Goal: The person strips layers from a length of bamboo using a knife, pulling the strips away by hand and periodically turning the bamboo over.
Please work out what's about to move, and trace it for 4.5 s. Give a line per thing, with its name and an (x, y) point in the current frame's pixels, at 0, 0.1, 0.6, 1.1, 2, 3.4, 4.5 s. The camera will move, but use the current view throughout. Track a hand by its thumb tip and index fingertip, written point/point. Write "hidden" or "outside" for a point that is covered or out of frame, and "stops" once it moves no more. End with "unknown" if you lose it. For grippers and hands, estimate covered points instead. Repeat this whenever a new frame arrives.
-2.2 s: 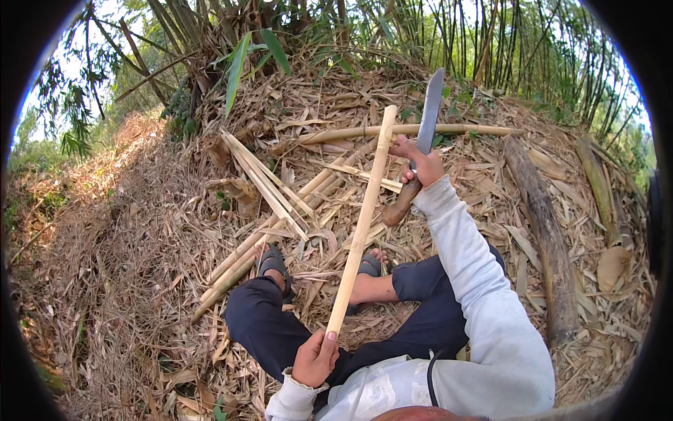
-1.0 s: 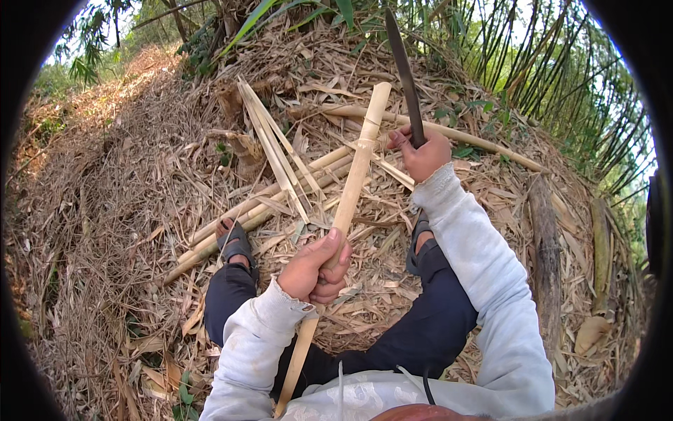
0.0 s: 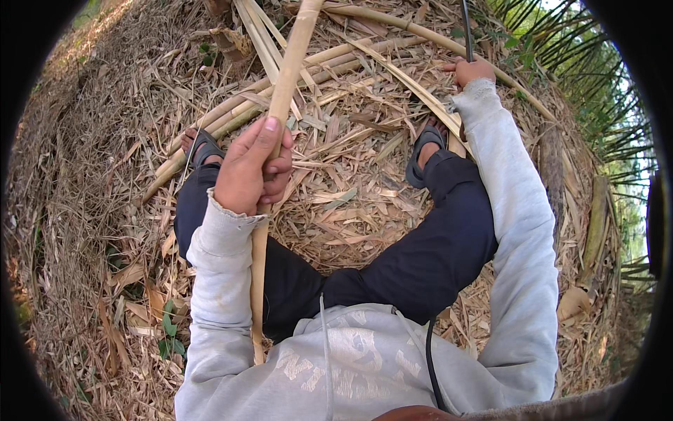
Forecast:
long pale bamboo slat: (274, 137) (268, 127) (314, 125) (324, 122) (330, 142) (337, 153) (326, 149)
machete with wooden handle: (469, 51) (472, 56) (417, 34) (343, 62) (370, 81) (391, 66) (363, 91)
left hand: (273, 117)/(288, 139) (261, 114)/(280, 134) (311, 81)/(331, 103) (324, 94)/(348, 134) (330, 135)/(335, 164) (332, 157)/(337, 191) (317, 168)/(319, 202)
right hand: (456, 58)/(452, 63) (452, 52)/(447, 60) (418, 32)/(396, 51) (367, 84)/(383, 68) (378, 94)/(402, 86) (393, 86)/(420, 81) (363, 103)/(404, 100)

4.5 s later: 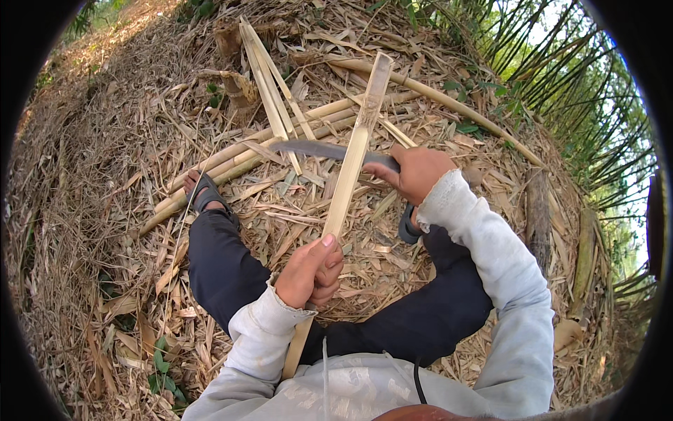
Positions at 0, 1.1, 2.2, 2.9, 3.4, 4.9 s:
long pale bamboo slat: (336, 216) (364, 224) (353, 156) (329, 174) (307, 187) (329, 173)
machete with wooden handle: (370, 158) (447, 106) (371, 167) (347, 199) (323, 228) (374, 143)
left hand: (328, 233)/(328, 264) (322, 241)/(352, 275) (327, 188)/(335, 228) (307, 240)/(309, 273) (287, 253)/(297, 287) (338, 174)/(336, 196)
right hand: (370, 171)/(406, 166) (420, 92)/(424, 112) (375, 183)/(406, 159) (348, 225)/(378, 181) (327, 247)/(359, 206) (393, 140)/(418, 127)

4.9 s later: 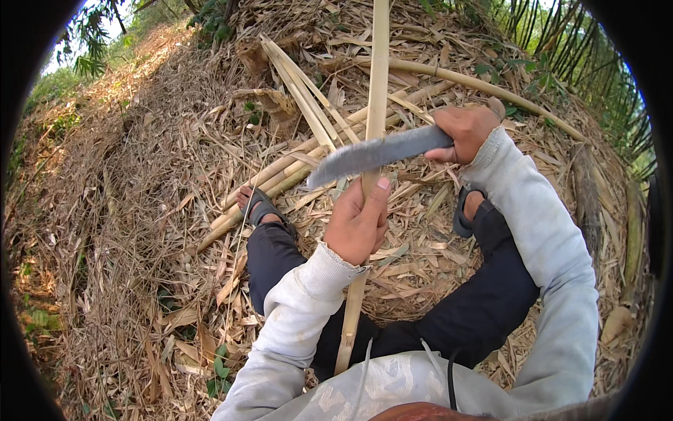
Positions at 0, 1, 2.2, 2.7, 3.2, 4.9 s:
long pale bamboo slat: (371, 179) (333, 182) (417, 191) (371, 143) (363, 145) (378, 178)
machete with wooden handle: (412, 142) (438, 231) (502, 85) (381, 163) (373, 176) (406, 138)
left hand: (380, 179)/(381, 200) (362, 186)/(370, 208) (398, 220)/(410, 248) (365, 192)/(378, 208) (360, 192)/(366, 209) (375, 207)/(376, 226)
right hand: (429, 137)/(452, 119) (480, 241)/(485, 234) (457, 77)/(479, 94) (385, 172)/(415, 167) (374, 195)/(409, 168) (413, 149)/(444, 137)

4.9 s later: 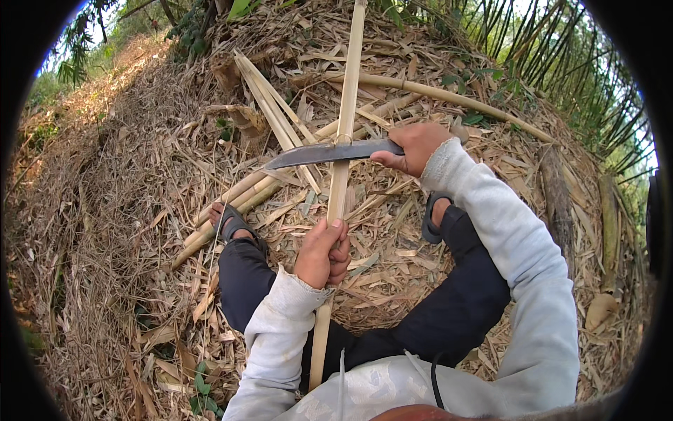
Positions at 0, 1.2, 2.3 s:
long pale bamboo slat: (339, 189) (334, 194) (327, 173)
machete with wooden handle: (366, 149) (338, 169) (330, 210)
left hand: (338, 217)/(340, 235) (325, 210)/(344, 219) (329, 218)/(333, 241)
right hand: (372, 159)/(403, 146) (337, 187)/(357, 189) (336, 228)/(365, 197)

